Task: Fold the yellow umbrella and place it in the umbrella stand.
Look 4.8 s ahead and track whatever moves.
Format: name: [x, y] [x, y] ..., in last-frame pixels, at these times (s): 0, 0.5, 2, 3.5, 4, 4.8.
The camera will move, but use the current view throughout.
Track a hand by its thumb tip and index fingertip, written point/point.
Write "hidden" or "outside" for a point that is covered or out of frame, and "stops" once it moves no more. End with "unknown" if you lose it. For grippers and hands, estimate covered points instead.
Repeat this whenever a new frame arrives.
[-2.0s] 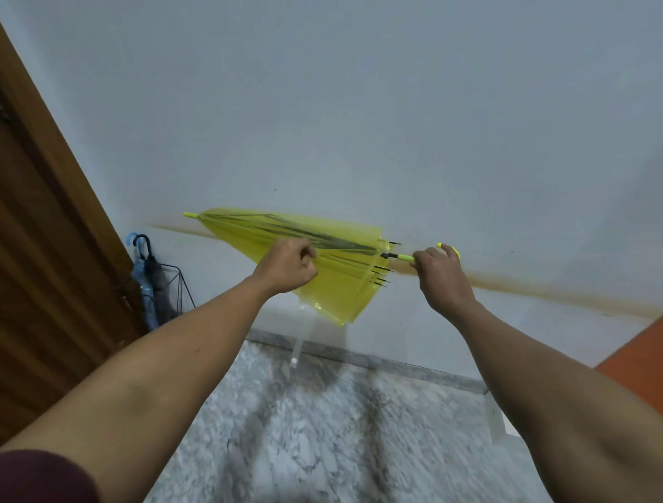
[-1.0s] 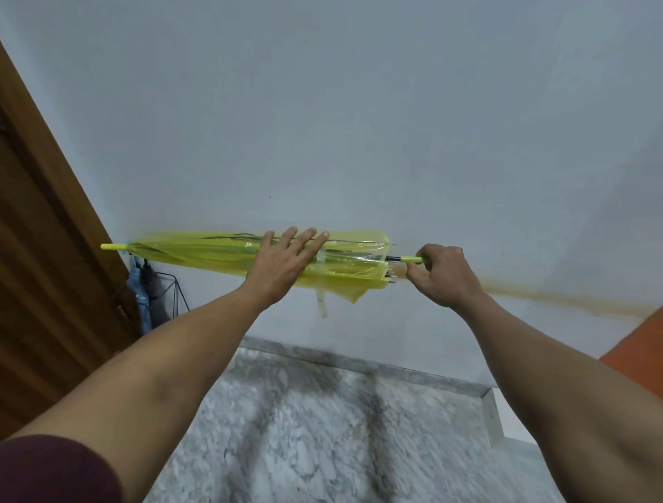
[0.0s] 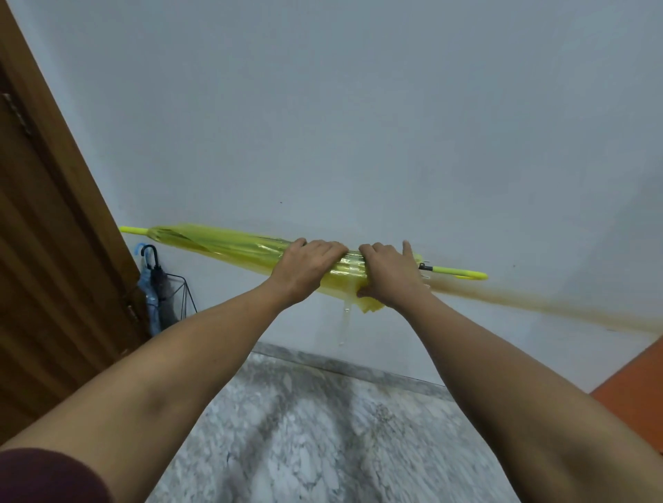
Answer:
yellow umbrella: [309, 260] [324, 257] [326, 260] [323, 256] [312, 251] [303, 239]
left hand: [307, 269]/[339, 255] [333, 304]/[352, 244] [327, 293]/[348, 247] [318, 267]/[343, 247] [328, 259]/[347, 240] [313, 258]/[342, 226]
right hand: [359, 293]/[364, 255] [389, 261]/[380, 258] [389, 267]/[380, 262] [377, 286]/[378, 278] [396, 272]/[382, 254] [371, 259]/[360, 237]

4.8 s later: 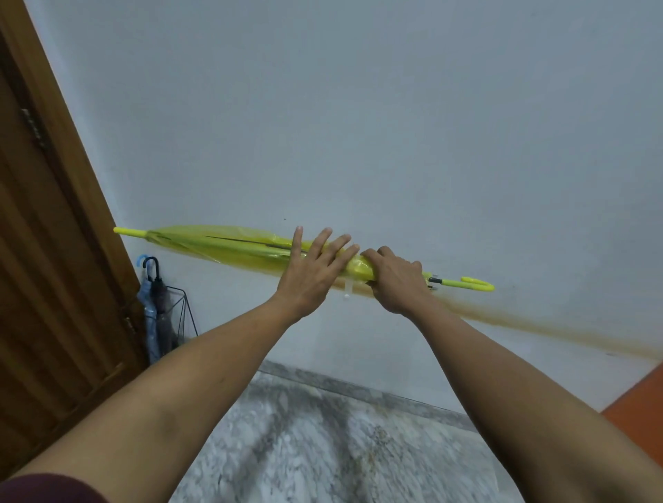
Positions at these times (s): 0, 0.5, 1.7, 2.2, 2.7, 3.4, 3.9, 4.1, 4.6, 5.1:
yellow umbrella: [309, 257] [317, 267] [322, 263] [324, 245] [320, 253] [336, 252] [322, 254] [314, 257] [329, 263] [320, 259]
left hand: [318, 276]/[346, 245] [334, 271]/[358, 263] [341, 267]/[361, 259] [333, 275]/[356, 246] [330, 261]/[357, 252] [347, 279]/[359, 242] [340, 266]/[360, 254] [346, 260]/[363, 249] [350, 285]/[365, 251] [340, 269]/[361, 257]
right hand: [374, 278]/[364, 256] [380, 296]/[370, 270] [379, 288]/[368, 260] [374, 269]/[371, 251] [372, 266]/[365, 262] [373, 271]/[378, 257] [377, 251]/[381, 271] [377, 253]/[377, 267] [375, 274]/[372, 260] [382, 254]/[376, 265]

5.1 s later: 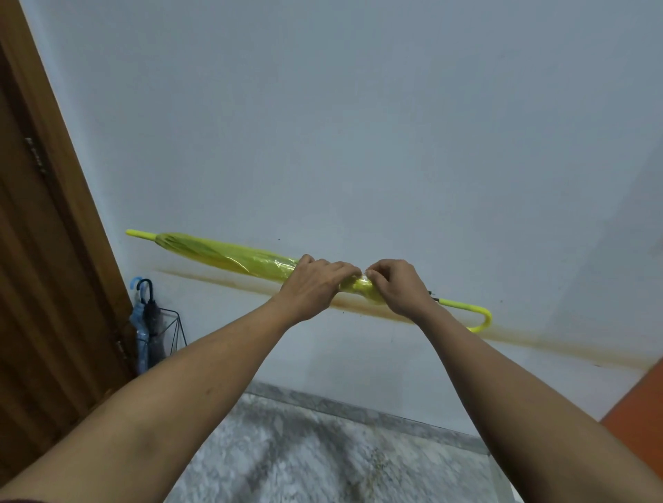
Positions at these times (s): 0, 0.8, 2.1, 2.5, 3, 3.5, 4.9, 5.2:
yellow umbrella: [314, 276] [310, 286] [313, 280] [307, 284] [328, 268] [344, 273] [159, 236] [136, 225]
left hand: [332, 285]/[353, 273] [337, 289]/[356, 278] [341, 276]/[352, 273] [338, 284]/[347, 260] [340, 275]/[339, 242] [331, 261]/[341, 250] [151, 229]/[151, 222] [130, 213]/[135, 209]
right hand: [372, 270]/[367, 280] [370, 279]/[363, 286] [357, 289]/[360, 281] [351, 280]/[351, 262] [344, 243]/[351, 245] [344, 257]/[345, 242] [161, 235]/[161, 215] [138, 221]/[142, 211]

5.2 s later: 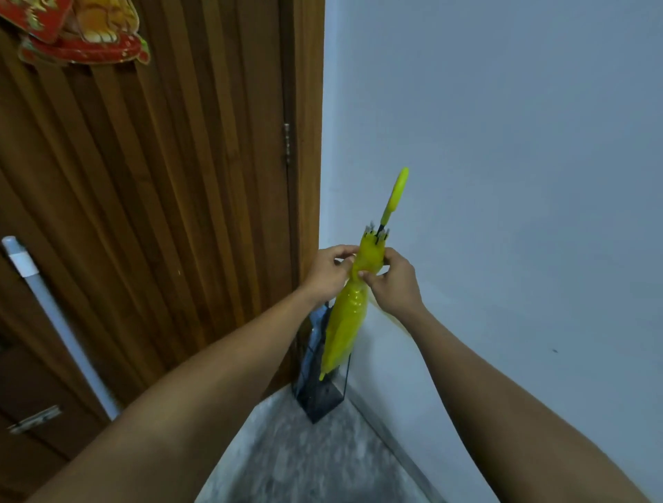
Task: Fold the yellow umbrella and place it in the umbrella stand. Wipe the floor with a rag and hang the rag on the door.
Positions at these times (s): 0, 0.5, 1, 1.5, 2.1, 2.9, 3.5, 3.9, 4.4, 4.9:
yellow umbrella: [356, 288] [345, 266] [331, 314] [328, 337] [333, 336] [321, 343] stops
left hand: [352, 256]/[360, 249] [348, 251]/[348, 247] [329, 301]/[327, 303] [329, 321]/[327, 323] [335, 322]/[329, 321] [292, 288]/[289, 293] [62, 239]/[44, 241] outside outside outside
right hand: [358, 272]/[368, 256] [346, 252]/[353, 252] [333, 301]/[336, 300] [330, 322]/[334, 321] [330, 322]/[336, 322] [306, 286]/[308, 291] [113, 215]/[125, 202] outside outside outside

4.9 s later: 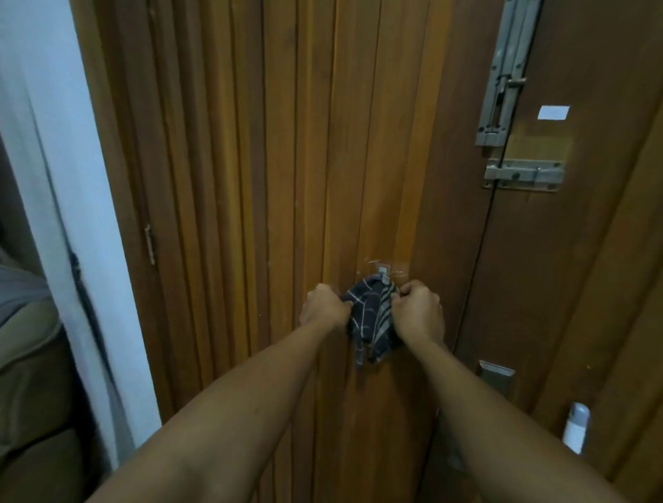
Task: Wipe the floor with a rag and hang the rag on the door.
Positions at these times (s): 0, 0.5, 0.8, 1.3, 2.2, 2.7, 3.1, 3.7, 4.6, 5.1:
dark plaid rag: [371, 314] [363, 314] [367, 313] [374, 308] [410, 296] outside hidden hidden outside outside
left hand: [351, 301]/[344, 303] [350, 297]/[339, 296] [354, 291]/[342, 302] [363, 293]/[364, 299] [381, 262]/[378, 270] outside unknown
right hand: [395, 291]/[398, 293] [382, 292]/[380, 306] [381, 292]/[376, 312] [371, 300]/[376, 293] [449, 299]/[453, 298] outside unknown

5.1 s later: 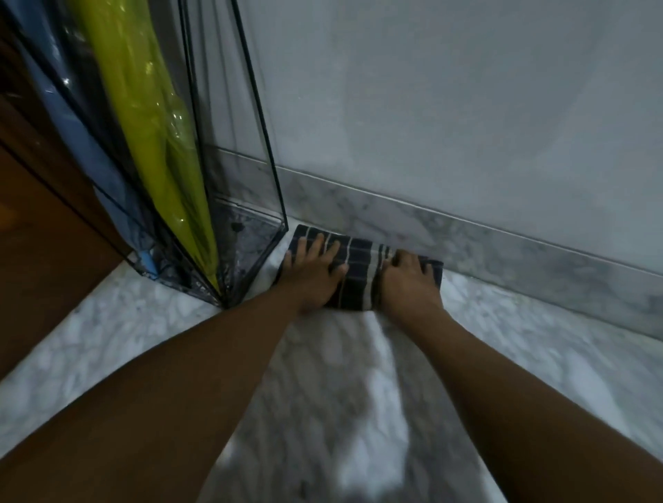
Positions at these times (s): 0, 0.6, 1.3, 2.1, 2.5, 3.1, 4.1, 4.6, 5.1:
dark plaid rag: [358, 272] [351, 264] [305, 330] outside [369, 478] [402, 288] outside outside [554, 393]
left hand: [344, 264]/[335, 241] [336, 251]/[335, 234] [285, 327]/[292, 295] outside [351, 484]/[337, 420] [392, 293]/[379, 262] outside outside [551, 404]/[522, 347]
right hand: [382, 283]/[386, 263] [356, 270]/[365, 241] [301, 356]/[311, 315] outside outside/[394, 447] [412, 302]/[419, 269] outside outside [578, 406]/[577, 362]

